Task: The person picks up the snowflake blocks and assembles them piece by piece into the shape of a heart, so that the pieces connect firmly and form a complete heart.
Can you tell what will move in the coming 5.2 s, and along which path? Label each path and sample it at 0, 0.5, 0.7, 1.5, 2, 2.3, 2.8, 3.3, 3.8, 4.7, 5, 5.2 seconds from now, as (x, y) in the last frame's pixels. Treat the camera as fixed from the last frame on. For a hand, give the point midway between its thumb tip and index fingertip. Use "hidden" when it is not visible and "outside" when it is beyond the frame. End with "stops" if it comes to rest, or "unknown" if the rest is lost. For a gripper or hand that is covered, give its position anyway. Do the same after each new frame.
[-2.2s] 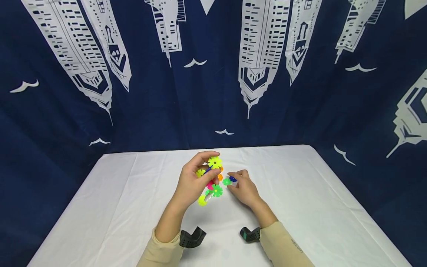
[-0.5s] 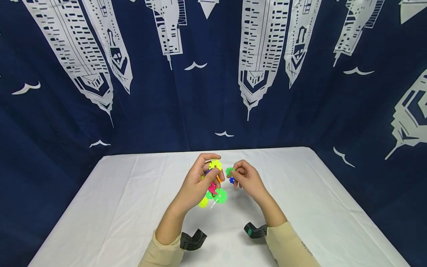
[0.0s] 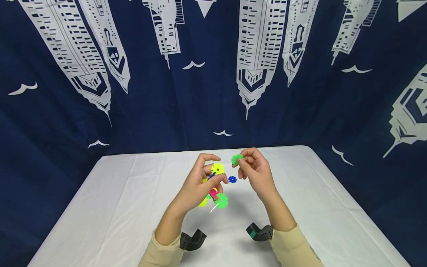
green snowflake block: (237, 159) (235, 162) (231, 165) (231, 168) (229, 169) (228, 170) (229, 169) (226, 172) (224, 170) (220, 167) stops
left hand: (227, 169) (230, 174) (230, 175) (230, 176) (231, 177) (230, 178) (231, 177) (231, 174) (231, 173) (228, 169) stops
right hand: (243, 159) (240, 160) (237, 163) (236, 166) (234, 168) (234, 170) (233, 168) (234, 171) (234, 169) (241, 176) (238, 178) (237, 181)

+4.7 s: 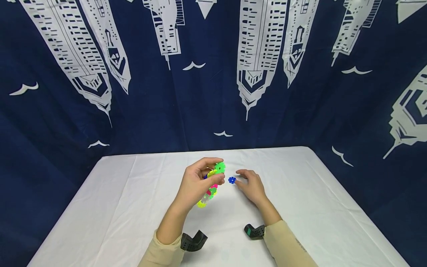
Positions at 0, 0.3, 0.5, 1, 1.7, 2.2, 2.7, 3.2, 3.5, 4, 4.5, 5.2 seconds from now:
green snowflake block: (220, 168) (220, 168) (221, 168) (221, 169) (221, 170) (221, 170) (222, 171) (222, 173) (222, 173) (222, 175) stops
dark blue snowflake block: (232, 180) (232, 180) (232, 182) (233, 184) (239, 164) (238, 163) (233, 169) (232, 170) (230, 171) (228, 172) (229, 174) (223, 174)
left hand: (228, 170) (228, 169) (229, 170) (229, 170) (230, 171) (230, 171) (230, 172) (230, 174) (231, 175) (230, 176) (231, 179) (231, 180)
right hand: (241, 177) (238, 179) (237, 181) (238, 183) (244, 162) (244, 159) (239, 164) (237, 166) (236, 167) (236, 167) (235, 169) (233, 170)

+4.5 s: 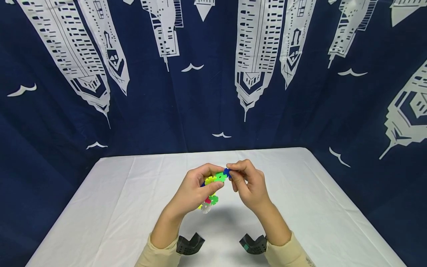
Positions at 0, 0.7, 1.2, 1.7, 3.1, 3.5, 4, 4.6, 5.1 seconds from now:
multicolored snowflake block chain: (208, 196) (207, 196) (212, 195) (212, 195) (203, 189) (202, 189) (203, 189) (205, 190) (210, 193)
green snowflake block: (220, 177) (220, 177) (222, 177) (222, 177) (207, 169) (206, 169) (208, 170) (211, 170) (216, 175)
dark blue snowflake block: (227, 172) (225, 172) (228, 170) (225, 169) (208, 160) (208, 160) (209, 161) (211, 162) (218, 166)
pink snowflake block: hidden hidden hidden hidden (213, 187) (213, 187) (215, 185) (229, 166) (236, 159)
left hand: (230, 179) (229, 181) (230, 178) (231, 174) (215, 161) (215, 160) (216, 161) (220, 163) (227, 169)
right hand: (233, 169) (231, 171) (235, 167) (233, 167) (217, 184) (217, 188) (221, 186) (236, 164) (242, 156)

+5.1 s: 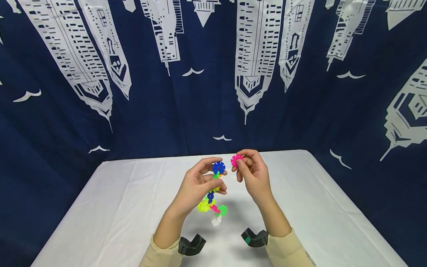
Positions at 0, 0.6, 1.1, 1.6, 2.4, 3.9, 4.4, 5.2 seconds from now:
multicolored snowflake block chain: (211, 195) (212, 199) (210, 202) (206, 203) (209, 201) (200, 189) stops
dark blue snowflake block: (219, 168) (222, 175) (221, 175) (222, 177) (221, 177) (202, 169) (201, 169) (205, 172)
pink snowflake block: (236, 161) (234, 164) (231, 168) (228, 170) (226, 170) (208, 162) (206, 161) (210, 165)
yellow snowflake block: (212, 197) (212, 197) (212, 197) (212, 197) (212, 197) (212, 197) (214, 203) (223, 174)
left hand: (228, 171) (229, 174) (229, 176) (229, 180) (229, 179) (216, 163) (215, 162) (218, 166)
right hand: (242, 158) (240, 162) (236, 165) (234, 168) (231, 169) (214, 200) (216, 204) (228, 171)

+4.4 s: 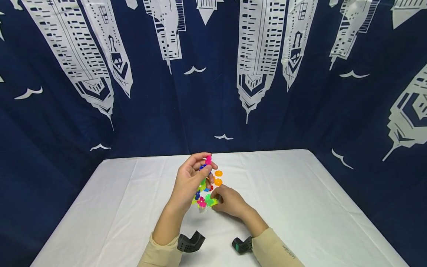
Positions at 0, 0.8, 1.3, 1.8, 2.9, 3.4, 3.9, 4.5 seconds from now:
multicolored snowflake block chain: (202, 188) (202, 189) (208, 194) (208, 196) (207, 199) (212, 197) (211, 197) (201, 186)
green snowflake block: hidden hidden hidden hidden hidden hidden (214, 190) (200, 176)
dark blue snowflake block: (203, 168) (206, 171) (212, 175) (214, 177) (214, 177) (217, 178) (216, 178) (203, 168)
pink snowflake block: (208, 160) (212, 164) (219, 169) (222, 173) (223, 174) (224, 175) (223, 174) (201, 159)
yellow snowflake block: (215, 202) (225, 173) (234, 162) (232, 164) (227, 168) (228, 166) (227, 165) (201, 150)
left hand: (217, 161) (220, 165) (228, 170) (231, 174) (231, 177) (232, 175) (231, 173) (209, 157)
right hand: (217, 203) (230, 170) (239, 161) (237, 163) (234, 167) (234, 165) (233, 165) (222, 181)

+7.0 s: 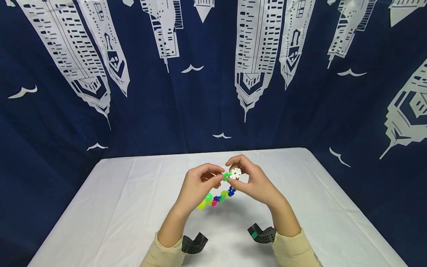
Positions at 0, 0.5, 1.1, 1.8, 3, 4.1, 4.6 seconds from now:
multicolored snowflake block chain: (231, 191) (235, 186) (240, 186) (244, 184) (244, 184) (241, 181) (241, 181)
green snowflake block: (224, 194) (233, 193) (240, 192) (245, 191) (245, 192) hidden hidden
dark blue snowflake block: (218, 199) (231, 197) (239, 195) (245, 196) (245, 196) (239, 196) (240, 198)
pink snowflake block: (214, 202) (229, 203) (239, 200) (245, 202) (245, 201) (240, 201) (241, 203)
yellow snowflake block: (208, 203) (226, 206) (236, 203) (244, 205) (245, 204) (238, 202) (239, 204)
green snowflake block: (194, 189) (194, 189) (194, 189) (194, 189) (194, 188) (198, 169) (200, 165)
left hand: (229, 174) (226, 172) (227, 174) (215, 170) (199, 188) (204, 170) (206, 166)
right hand: (232, 173) (231, 164) (230, 167) (232, 167) (229, 166) (226, 174) (225, 175)

